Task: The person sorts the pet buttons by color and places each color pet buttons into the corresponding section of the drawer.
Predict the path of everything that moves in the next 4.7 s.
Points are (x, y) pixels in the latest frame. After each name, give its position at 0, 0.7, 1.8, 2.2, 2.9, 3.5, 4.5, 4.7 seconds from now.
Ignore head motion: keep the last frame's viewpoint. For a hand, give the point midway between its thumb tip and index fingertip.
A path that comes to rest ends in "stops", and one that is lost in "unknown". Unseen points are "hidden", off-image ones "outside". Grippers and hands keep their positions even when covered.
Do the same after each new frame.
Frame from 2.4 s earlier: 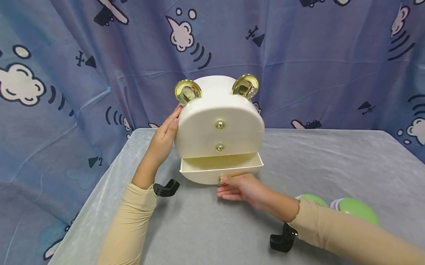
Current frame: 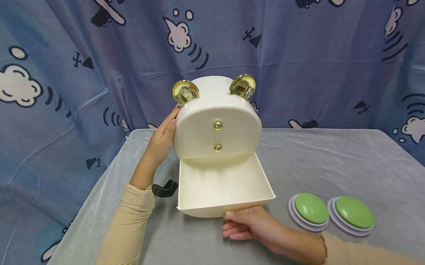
right hand: (230, 218) (237, 222) (338, 187) (359, 187) (366, 191) (359, 198) (354, 205) (354, 205)

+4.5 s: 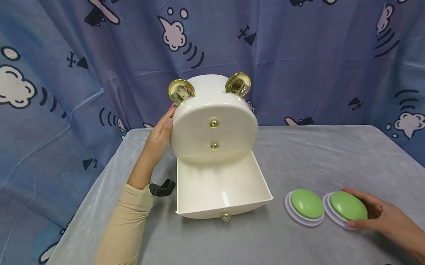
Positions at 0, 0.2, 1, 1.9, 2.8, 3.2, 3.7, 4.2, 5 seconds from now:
green pet button with white base: (345, 209) (345, 209) (349, 188) (278, 169) (240, 174) (232, 176) (226, 176) (224, 175) (224, 173)
right hand: (349, 200) (349, 200) (357, 179) (285, 165) (245, 171) (237, 174) (231, 174) stops

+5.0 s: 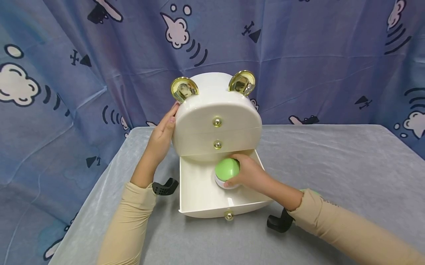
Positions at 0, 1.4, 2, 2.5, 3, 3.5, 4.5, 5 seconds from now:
green pet button with white base: (308, 209) (308, 209) (308, 209) (308, 209) (308, 209) (311, 207) (311, 206) (316, 188)
right hand: (234, 171) (297, 171) (322, 183) (322, 190) (320, 194) (317, 201) (318, 198) (322, 182)

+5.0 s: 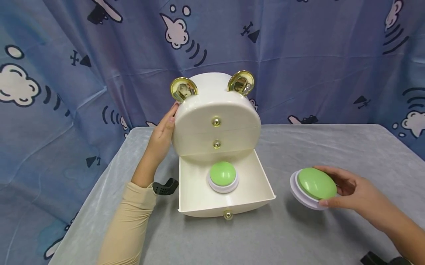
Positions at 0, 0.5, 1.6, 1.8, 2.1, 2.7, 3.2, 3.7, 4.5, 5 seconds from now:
green pet button with white base: (313, 187) (289, 174) (250, 181) (249, 181) (247, 184) (237, 185) (236, 186) (233, 190) stops
right hand: (321, 182) (299, 170) (255, 177) (253, 177) (250, 182) (243, 185) (243, 188) (244, 181) (241, 239) (235, 228)

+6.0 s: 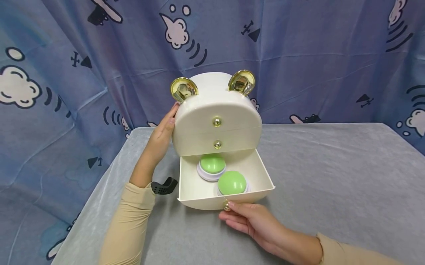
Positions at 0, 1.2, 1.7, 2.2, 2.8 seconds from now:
white drawer with gold knob: (212, 189) (218, 165) (218, 164) (217, 161) (218, 159)
right hand: (233, 204) (227, 170) (226, 168) (225, 164) (225, 161)

